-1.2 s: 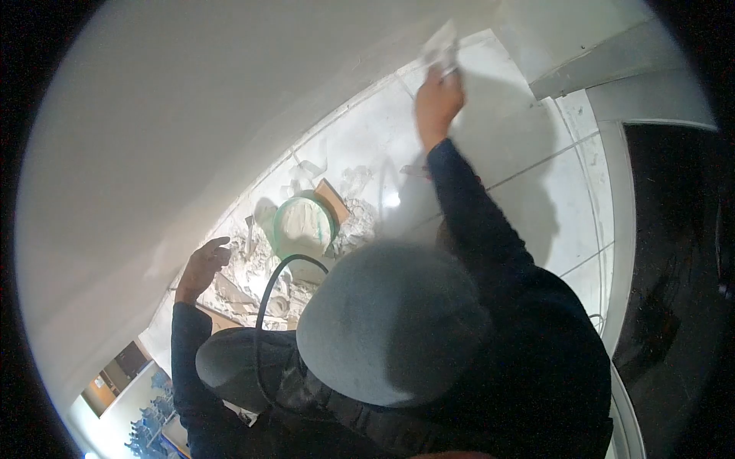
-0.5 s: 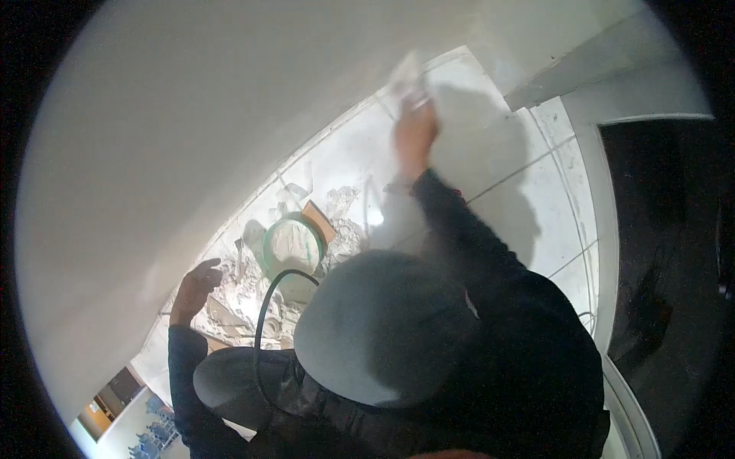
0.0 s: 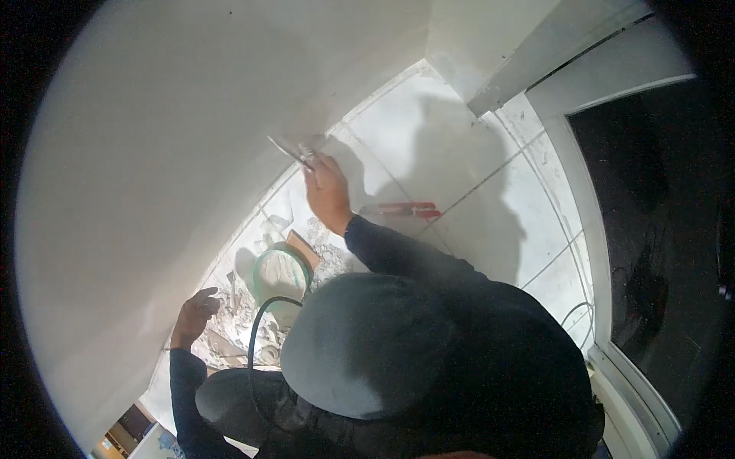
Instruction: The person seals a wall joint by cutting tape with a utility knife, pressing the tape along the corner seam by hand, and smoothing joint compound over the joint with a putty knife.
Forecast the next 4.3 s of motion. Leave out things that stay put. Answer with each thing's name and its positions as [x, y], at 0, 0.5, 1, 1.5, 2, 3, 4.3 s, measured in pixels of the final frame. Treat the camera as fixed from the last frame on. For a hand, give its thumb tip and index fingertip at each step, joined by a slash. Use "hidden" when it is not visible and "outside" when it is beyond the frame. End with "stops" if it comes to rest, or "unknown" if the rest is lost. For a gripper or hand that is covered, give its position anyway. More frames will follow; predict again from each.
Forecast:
compound-covered wide putty knife: [293, 151] [427, 33] [427, 17] outside [347, 145] [314, 113] [301, 251]
left hand: [211, 305]/[215, 292] [210, 307]/[214, 293] [212, 309]/[215, 293] [210, 305]/[213, 292] [211, 309]/[213, 296] [216, 313]/[215, 297] [228, 243]/[221, 244]
right hand: [313, 165]/[315, 149] [417, 56]/[425, 47] [416, 46]/[425, 36] [406, 26]/[417, 17] [352, 154]/[343, 150] [308, 131]/[308, 128] [272, 228]/[269, 219]

